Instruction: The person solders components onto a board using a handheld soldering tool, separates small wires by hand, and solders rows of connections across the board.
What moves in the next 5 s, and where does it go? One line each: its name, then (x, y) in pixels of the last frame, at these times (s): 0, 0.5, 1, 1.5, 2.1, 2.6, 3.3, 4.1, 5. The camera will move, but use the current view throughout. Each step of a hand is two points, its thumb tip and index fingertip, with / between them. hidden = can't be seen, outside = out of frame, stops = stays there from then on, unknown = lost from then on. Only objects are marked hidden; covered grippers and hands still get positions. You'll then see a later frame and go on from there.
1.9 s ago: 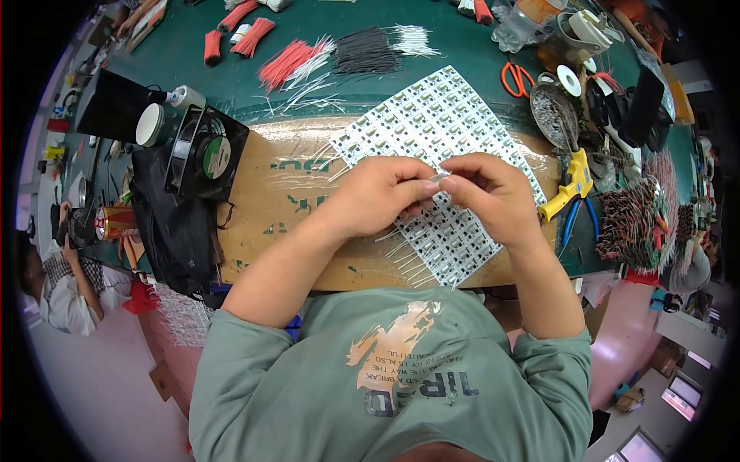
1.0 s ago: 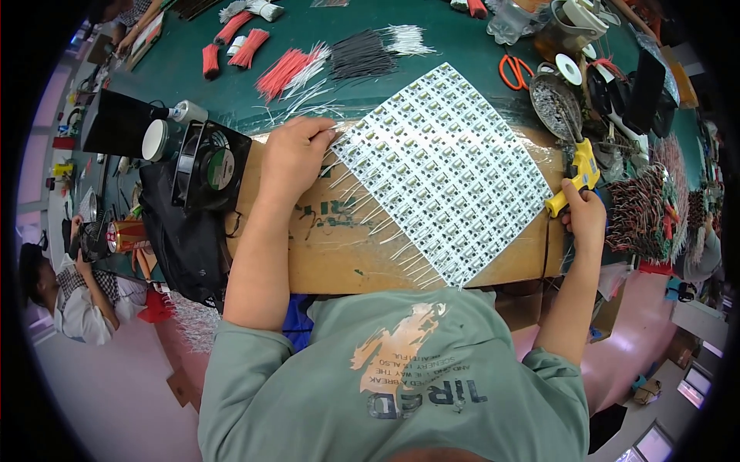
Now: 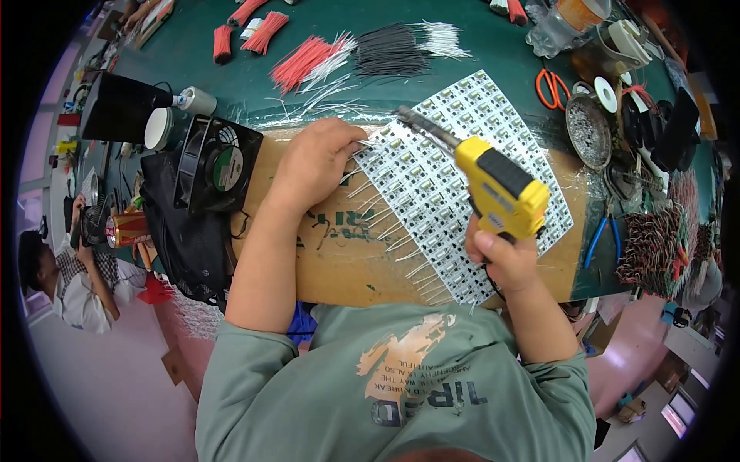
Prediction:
yellow soldering gun: (495, 185) (461, 183) (459, 184) (466, 185) (505, 176) (493, 170) (482, 166) (506, 175) (494, 176)
small bunch of white wires: (367, 143) (368, 145) (367, 144) (365, 143) (374, 110) (385, 115) (381, 114) (384, 113) (390, 123)
left hand: (356, 145)/(359, 138) (354, 148)/(358, 140) (355, 146)/(360, 139) (351, 147)/(357, 138) (368, 117)/(367, 110) (378, 122)/(373, 117) (377, 121)/(373, 114) (377, 119)/(374, 110) (383, 131)/(379, 118)
right hand: (475, 239)/(473, 206) (452, 236)/(454, 220) (452, 237)/(447, 214) (452, 238)/(451, 222) (478, 222)/(474, 208) (469, 217)/(465, 206) (469, 211)/(460, 195) (486, 217)/(476, 184) (474, 218)/(465, 192)

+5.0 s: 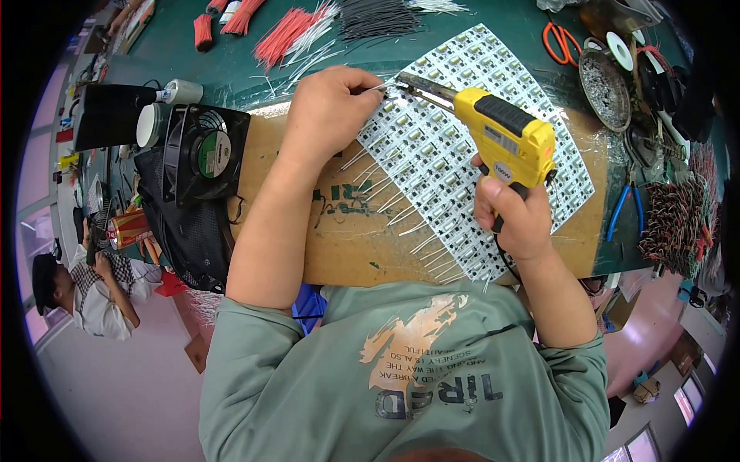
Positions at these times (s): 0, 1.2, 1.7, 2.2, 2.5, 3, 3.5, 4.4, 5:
yellow soldering gun: (501, 134) (505, 125) (522, 126) (533, 141) (528, 149) (516, 143) (514, 140) (514, 139) (529, 142)
left hand: (377, 95)/(372, 82) (375, 92)/(374, 84) (376, 93)/(374, 84) (376, 89)/(373, 83) (384, 95)/(381, 88) (388, 99)/(381, 93) (389, 100)/(382, 94) (391, 100)/(382, 93) (383, 86)/(379, 80)
right hand: (484, 185)/(473, 156) (495, 169)/(472, 150) (511, 170)/(484, 140) (517, 188)/(493, 151) (510, 197)/(495, 160) (501, 191)/(482, 165) (500, 187)/(481, 170) (503, 183)/(480, 157) (517, 185)/(489, 154)

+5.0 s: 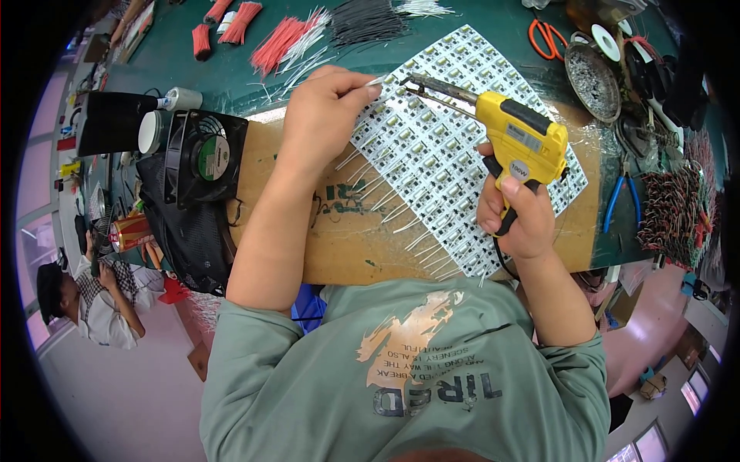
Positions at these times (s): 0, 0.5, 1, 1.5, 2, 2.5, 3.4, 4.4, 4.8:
yellow soldering gun: (517, 136) (517, 136) (508, 153) (495, 156) (491, 157) (509, 157) (498, 177) (505, 177) (505, 180)
small bunch of white wires: (378, 81) (380, 87) (392, 110) (391, 115) (390, 116) (391, 116) (397, 119) stops
left hand: (373, 89)/(370, 84) (370, 94)/(374, 83) (378, 115)/(382, 106) (379, 117)/(383, 109) (378, 117)/(382, 112) (377, 116)/(383, 112) (386, 121)/(390, 115) stops
right hand: (506, 178)/(479, 150) (502, 182)/(479, 152) (493, 202)/(483, 165) (478, 208)/(478, 196) (475, 205)/(472, 182) (487, 212)/(481, 186) (479, 228)/(483, 217) (488, 228)/(489, 212) (490, 231)/(490, 218)

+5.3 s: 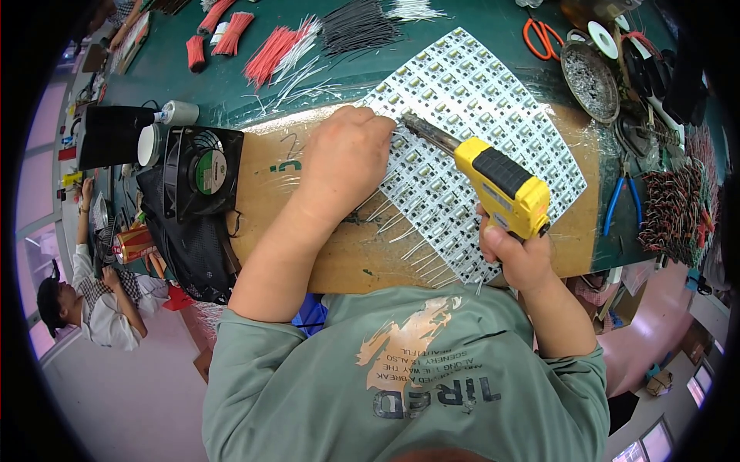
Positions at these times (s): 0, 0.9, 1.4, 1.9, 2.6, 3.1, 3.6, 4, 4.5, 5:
yellow soldering gun: (498, 184) (518, 181) (520, 169) (513, 187) (509, 184) (505, 183) (513, 181) (517, 188) (507, 187) (504, 188)
right hand: (487, 232)/(479, 202) (498, 231)/(489, 182) (496, 219)/(486, 173) (496, 239)/(489, 190) (492, 234)/(484, 199) (490, 232)/(483, 203) (499, 230)/(488, 188) (503, 237)/(493, 192) (493, 238)/(485, 200) (488, 239)/(480, 212)

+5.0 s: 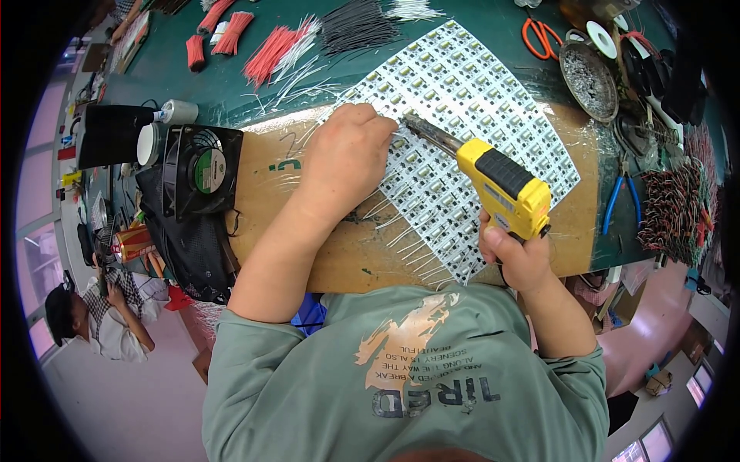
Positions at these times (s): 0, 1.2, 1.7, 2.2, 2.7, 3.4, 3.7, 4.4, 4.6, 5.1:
yellow soldering gun: (499, 185) (519, 204) (509, 200) (504, 199) (515, 201) (516, 205) (514, 206) (504, 206) (504, 205) (524, 197)
small bunch of white wires: (395, 135) (402, 139) (402, 144) (401, 141) (402, 142) (408, 144) (408, 148) (406, 150) (411, 154) (426, 167)
left hand: (384, 134)/(387, 132) (387, 140)/(397, 130) (390, 145)/(397, 136) (391, 143)/(395, 134) (393, 143)/(395, 139) (395, 149)/(405, 140) stops
right hand: (483, 236)/(475, 209) (497, 258)/(496, 242) (489, 249)/(490, 232) (487, 246)/(486, 228) (496, 250)/(492, 228) (497, 252)/(494, 235) (495, 252)/(493, 230) (489, 253)/(485, 229) (488, 252)/(485, 230) (479, 247)/(491, 226)

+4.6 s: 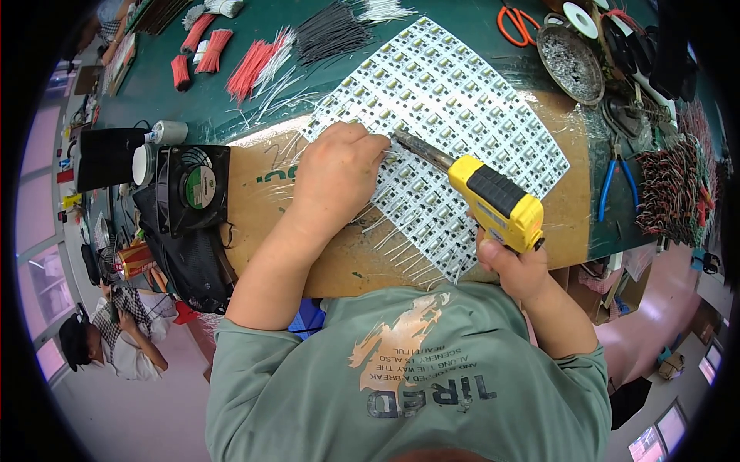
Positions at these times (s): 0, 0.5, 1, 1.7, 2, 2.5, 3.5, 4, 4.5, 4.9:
yellow soldering gun: (491, 200) (511, 190) (483, 175) (512, 174) (518, 208) (516, 221) (529, 222) (521, 222) (518, 222) (534, 219)
small bunch of white wires: (393, 155) (406, 168) (449, 218) (432, 195) (418, 175) (400, 149) (403, 150) (404, 154) (404, 155) hidden
right hand: (478, 249)/(474, 226) (468, 244)/(479, 222) (451, 231)/(466, 180) (467, 230)/(475, 222) (485, 262)/(489, 241) (487, 266)/(488, 243) (498, 267)/(497, 218) (495, 264)/(498, 220) (492, 267)/(493, 237) (501, 265)/(498, 213)

